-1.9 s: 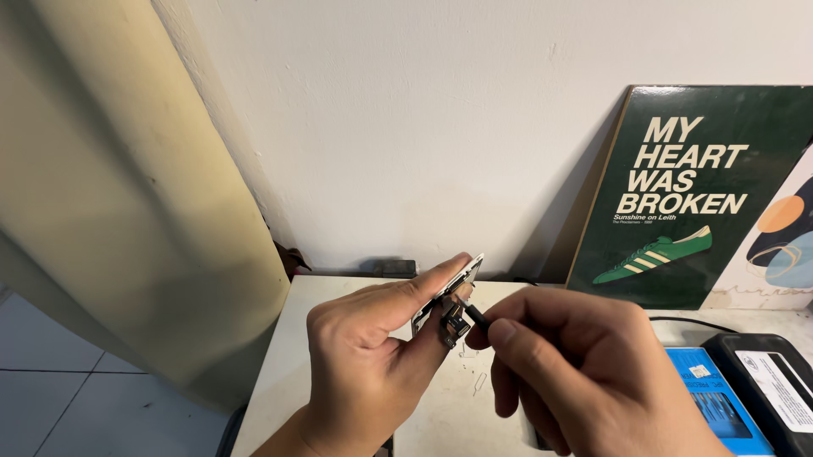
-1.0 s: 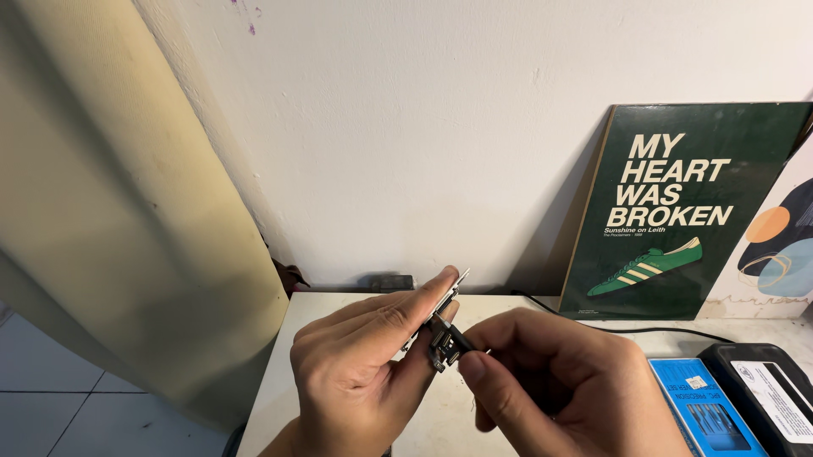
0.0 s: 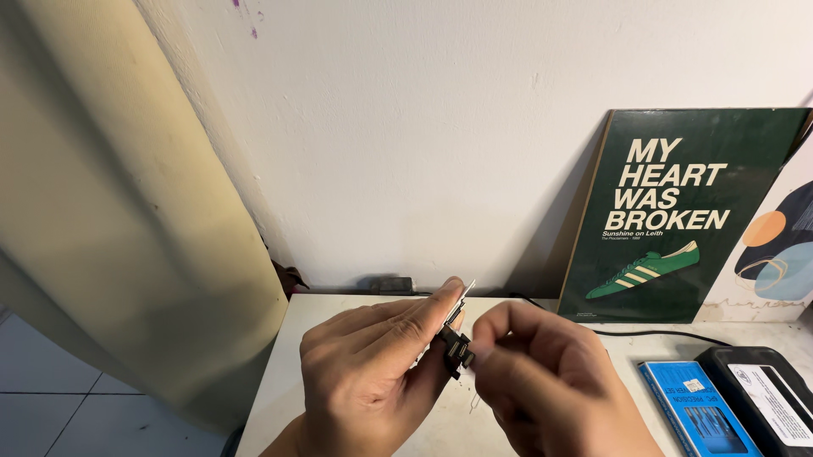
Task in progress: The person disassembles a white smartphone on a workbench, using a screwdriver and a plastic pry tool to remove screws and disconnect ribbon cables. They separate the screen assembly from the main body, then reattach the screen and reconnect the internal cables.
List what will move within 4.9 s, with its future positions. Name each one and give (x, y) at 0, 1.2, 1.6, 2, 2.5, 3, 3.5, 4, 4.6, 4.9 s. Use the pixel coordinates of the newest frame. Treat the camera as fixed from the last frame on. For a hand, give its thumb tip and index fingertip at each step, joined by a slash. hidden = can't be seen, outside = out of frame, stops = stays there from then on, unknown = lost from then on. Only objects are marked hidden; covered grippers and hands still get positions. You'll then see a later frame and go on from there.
white phone screen assembly with ribbon cables: (447, 322) (448, 315) (445, 312) (446, 314) (447, 315) (453, 318) (445, 317) (471, 342) (425, 352) (446, 366)
black precision screwdriver: (475, 355) (477, 351) (483, 355) (485, 361) (484, 365) (488, 367) (490, 379) (495, 379) (481, 429) outside
left hand: (444, 328)/(453, 278) (433, 318)/(448, 269) (429, 318)/(443, 267) (435, 320)/(446, 268) (435, 318)/(450, 267) (434, 323)/(453, 273) (440, 330)/(446, 272) (447, 342)/(462, 299) (428, 396)/(431, 350) (417, 356)/(420, 352)
right hand: (483, 349)/(489, 362) (484, 355)/(488, 359) (481, 357)/(491, 352) (474, 367)/(481, 355) (470, 371)/(484, 351) (471, 377)/(485, 349) (468, 386)/(477, 356) (494, 338)/(458, 347) (451, 383)/(439, 417) outside

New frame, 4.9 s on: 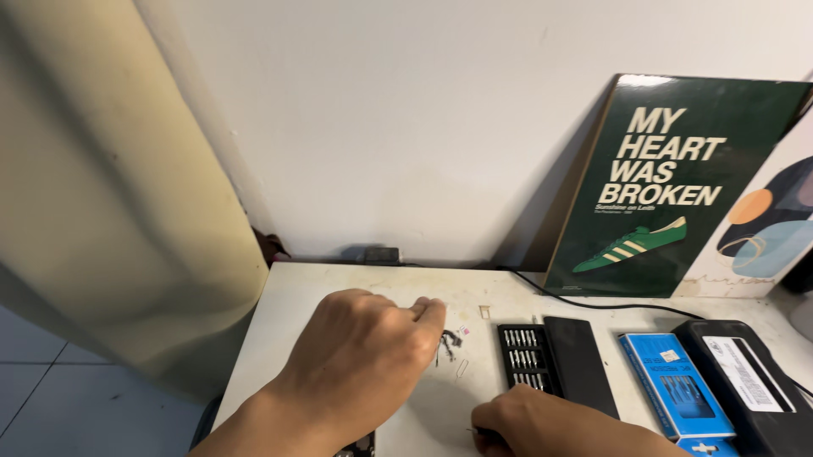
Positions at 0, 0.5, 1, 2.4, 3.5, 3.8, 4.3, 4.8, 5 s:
white phone screen assembly with ribbon cables: (442, 338) (444, 335) (429, 310) (439, 307) (440, 310) (446, 308) (446, 296) stops
black precision screwdriver: (490, 437) (496, 424) hidden (503, 356) (509, 345) (520, 332) (515, 314) (502, 316) (505, 315)
left hand: (411, 328)/(414, 324) (420, 328)/(420, 331) (441, 320)/(445, 282) (451, 321)/(457, 273) (445, 317)/(461, 266) (454, 324)/(465, 265) (445, 304)/(456, 251) (425, 305)/(450, 239) (435, 308)/(455, 240)
right hand: (496, 453)/(505, 453) outside/(493, 451) (507, 389)/(502, 396) (485, 311)/(466, 329) (488, 310)/(484, 348) (481, 318)/(477, 320) (491, 307)/(492, 315) (501, 306)/(506, 317) (477, 313)/(494, 304)

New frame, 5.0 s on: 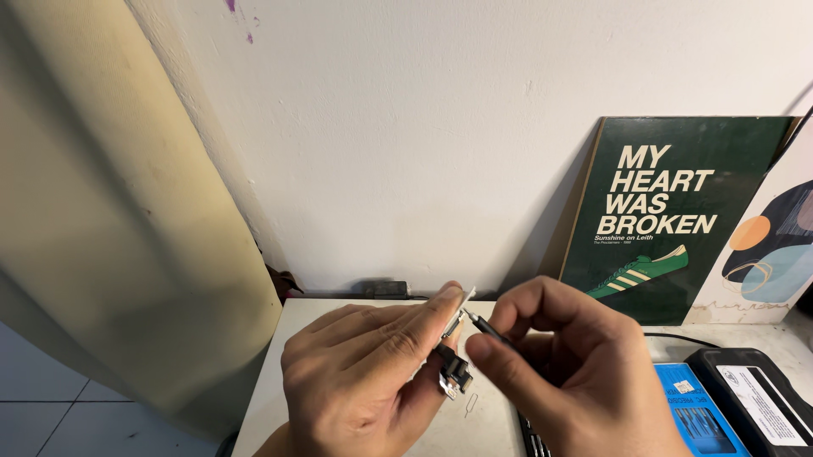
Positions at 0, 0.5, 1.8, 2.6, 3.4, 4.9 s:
white phone screen assembly with ribbon cables: (450, 328) (445, 332) (452, 331) (448, 323) (454, 330) (452, 348)
black precision screwdriver: (506, 345) (495, 356) (498, 353) (503, 353) (500, 347) (509, 376)
left hand: (437, 341)/(451, 282) (465, 344)/(456, 281) (440, 344)/(447, 290) (446, 321)/(448, 276) (446, 332)/(453, 281) (466, 359)/(456, 306)
right hand: (479, 344)/(496, 334) (491, 340)/(493, 352) (494, 336)/(490, 344) (492, 324)/(489, 322) (489, 347)/(500, 324) (487, 356)/(493, 330)

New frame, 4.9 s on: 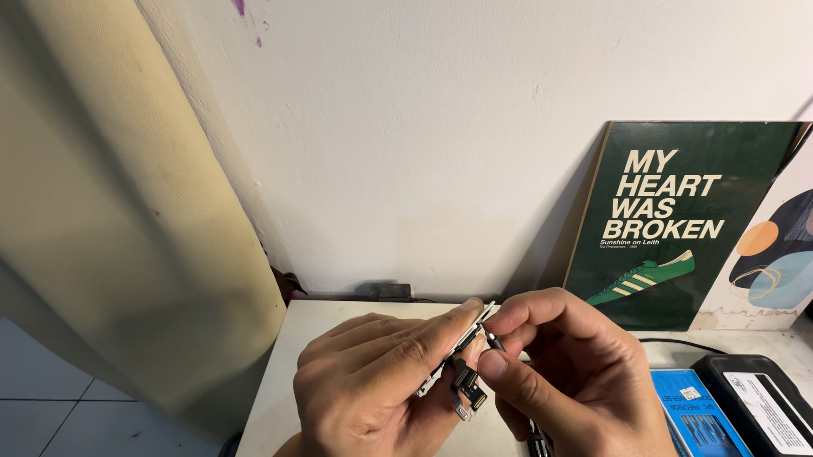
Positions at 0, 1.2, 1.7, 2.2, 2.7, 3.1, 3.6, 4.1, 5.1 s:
white phone screen assembly with ribbon cables: (456, 350) (452, 361) (456, 352) (457, 347) (460, 344) (458, 343) (465, 335) (442, 307) (440, 303)
black precision screwdriver: (513, 378) (516, 372) (507, 379) (509, 386) (512, 376) (509, 376) (512, 365) (502, 322) (497, 315)
left hand: (471, 361)/(461, 308) (478, 359)/(466, 316) (471, 351)/(468, 302) (472, 346)/(464, 298) (458, 343)/(467, 291) (461, 341)/(467, 288) (452, 344)/(469, 286) (445, 311)/(443, 268) (455, 300)/(447, 250)
right hand: (491, 358)/(497, 332) (505, 364)/(506, 334) (504, 364)/(489, 354) (505, 352)/(486, 348) (508, 340)/(490, 349) (507, 341)/(485, 343) (509, 323)/(499, 349) (491, 318)/(489, 316) (491, 327)/(489, 308)

